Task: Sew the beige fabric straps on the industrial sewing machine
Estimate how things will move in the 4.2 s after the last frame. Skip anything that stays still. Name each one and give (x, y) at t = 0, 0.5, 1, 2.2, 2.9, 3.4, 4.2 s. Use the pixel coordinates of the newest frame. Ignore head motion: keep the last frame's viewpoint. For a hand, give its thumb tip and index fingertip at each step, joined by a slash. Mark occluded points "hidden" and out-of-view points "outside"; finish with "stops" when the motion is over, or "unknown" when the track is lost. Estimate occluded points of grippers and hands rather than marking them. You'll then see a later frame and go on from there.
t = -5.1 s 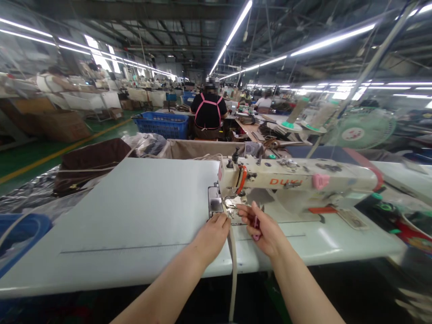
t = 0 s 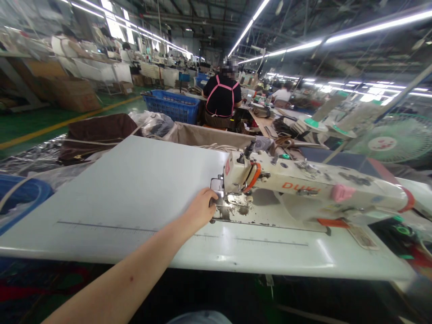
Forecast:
beige fabric strap: (219, 200) (219, 177) hidden hidden (198, 168) (188, 175) (179, 175)
beige fabric strap: hidden hidden (230, 235) (227, 218) (220, 204) (220, 204) (226, 202)
small thread snips: hidden hidden (244, 263) (234, 237) (211, 220) (198, 208) hidden
left hand: (210, 203)/(216, 199) (218, 184)/(217, 177) (226, 183)/(230, 175) (221, 181)/(221, 179) (197, 183)/(193, 185) (180, 202)/(178, 203) (138, 191)/(139, 189)

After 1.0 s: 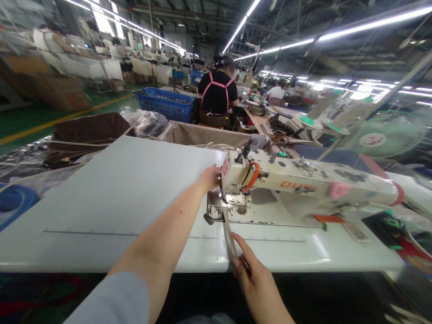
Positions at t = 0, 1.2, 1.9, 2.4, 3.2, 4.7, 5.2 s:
beige fabric strap: hidden hidden (194, 169) (185, 177) (178, 177) (113, 171) (121, 165)
beige fabric strap: (229, 236) (226, 219) (219, 205) (219, 205) (224, 202) hidden hidden
small thread snips: (244, 264) (233, 237) (210, 221) (196, 211) hidden hidden hidden
left hand: (224, 182)/(227, 175) (219, 181)/(219, 179) (194, 185)/(190, 187) (177, 205)/(175, 206) (133, 195)/(134, 192) outside outside
right hand: (237, 258)/(234, 236) (230, 234)/(228, 221) (208, 206)/(202, 218) (193, 199)/(189, 213) (230, 232)/(226, 214) unknown

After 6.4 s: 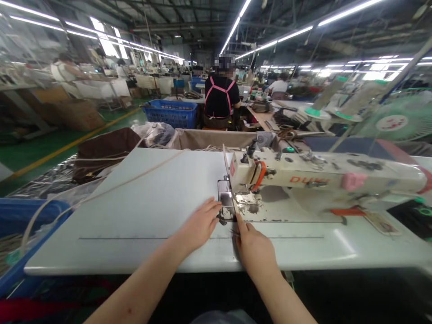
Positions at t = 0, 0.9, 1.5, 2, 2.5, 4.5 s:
beige fabric strap: (231, 189) (229, 172) (228, 163) (228, 161) (226, 160) hidden
left hand: (216, 217)/(223, 207) (231, 222)/(237, 210) (231, 214)/(236, 204) (230, 213)/(235, 203) (227, 192)/(234, 190) unknown
right hand: (242, 234)/(238, 213) (253, 233)/(247, 228) (252, 233)/(248, 230) (253, 235)/(247, 231) (253, 235)/(248, 231) (257, 235)/(251, 231)

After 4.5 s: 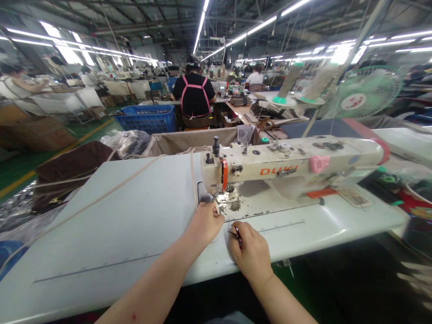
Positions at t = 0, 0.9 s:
right hand: (238, 232)/(232, 230) (224, 233)/(215, 223)

